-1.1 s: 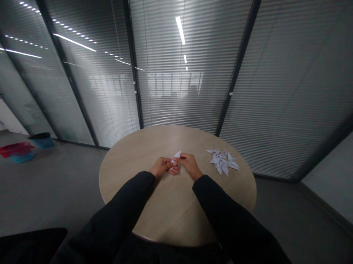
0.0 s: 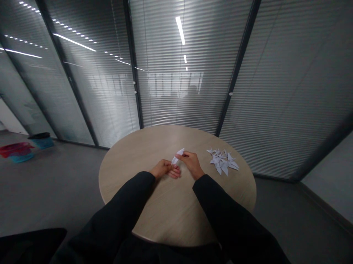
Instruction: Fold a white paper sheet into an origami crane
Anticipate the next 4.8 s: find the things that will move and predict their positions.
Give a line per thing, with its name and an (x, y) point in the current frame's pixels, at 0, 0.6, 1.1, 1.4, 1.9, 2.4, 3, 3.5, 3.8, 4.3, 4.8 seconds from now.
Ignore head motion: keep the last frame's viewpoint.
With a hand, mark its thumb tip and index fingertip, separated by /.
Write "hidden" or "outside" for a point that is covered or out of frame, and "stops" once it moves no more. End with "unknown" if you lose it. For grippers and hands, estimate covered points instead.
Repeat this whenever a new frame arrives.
left hand: (178, 167)/(178, 170) (178, 165)/(178, 167) (177, 163)/(176, 165) (175, 159)/(174, 160) (176, 160)/(176, 162) (177, 160)/(176, 162) (176, 160)/(177, 162) (176, 159)/(176, 161) (175, 159)/(176, 161) (172, 158)/(176, 159) (171, 158)/(175, 157)

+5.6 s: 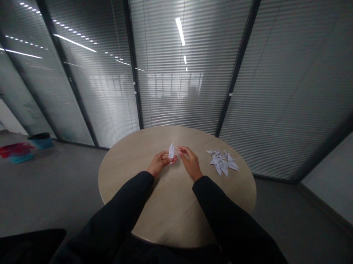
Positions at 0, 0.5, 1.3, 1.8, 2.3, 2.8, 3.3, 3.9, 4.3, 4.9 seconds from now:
right hand: (179, 153)/(177, 149) (175, 156)/(174, 159) (173, 157)/(173, 161) (174, 156)/(174, 161) (175, 156)/(177, 161) (176, 156)/(174, 156) (173, 160)/(171, 160) (173, 160)/(173, 160) (172, 162)/(177, 157) (173, 162)/(177, 160)

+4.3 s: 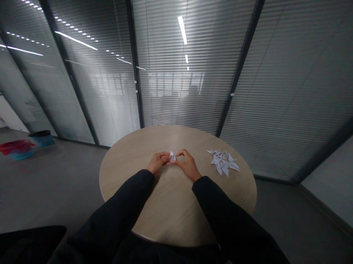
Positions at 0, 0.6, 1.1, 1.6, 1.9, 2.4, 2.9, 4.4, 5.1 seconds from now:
left hand: (173, 158)/(172, 156) (174, 158)/(174, 157) (175, 160)/(174, 158) (174, 159)/(172, 152) (176, 161)/(173, 153) (178, 165)/(174, 156) (178, 164)/(175, 161) (177, 161)/(175, 159) (174, 158)/(173, 152)
right hand: (172, 161)/(177, 156) (173, 161)/(177, 160) (172, 162)/(177, 160) (174, 158)/(175, 156) stops

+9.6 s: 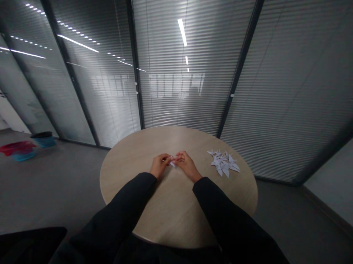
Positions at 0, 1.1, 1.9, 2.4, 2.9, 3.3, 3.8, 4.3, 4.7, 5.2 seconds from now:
right hand: (173, 162)/(176, 156) (170, 165)/(171, 166) (171, 164)/(172, 167) (171, 162)/(172, 166) (170, 163)/(172, 164) (173, 159)/(173, 162) stops

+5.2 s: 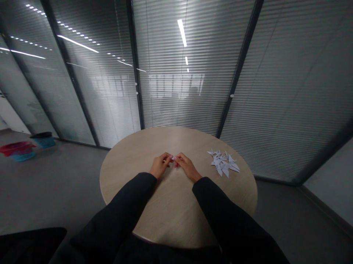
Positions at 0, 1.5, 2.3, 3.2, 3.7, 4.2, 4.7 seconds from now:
left hand: (173, 157)/(173, 159) (166, 152)/(166, 154) (171, 155)/(171, 157) (169, 156)/(169, 156) (172, 155)/(171, 156) (169, 154)/(169, 158) (168, 156)/(168, 158)
right hand: (174, 157)/(175, 161) (178, 156)/(177, 160) (175, 158)/(176, 162) (170, 165)/(170, 165) (173, 163)/(173, 162) (171, 165)/(170, 164) (170, 165)/(169, 164)

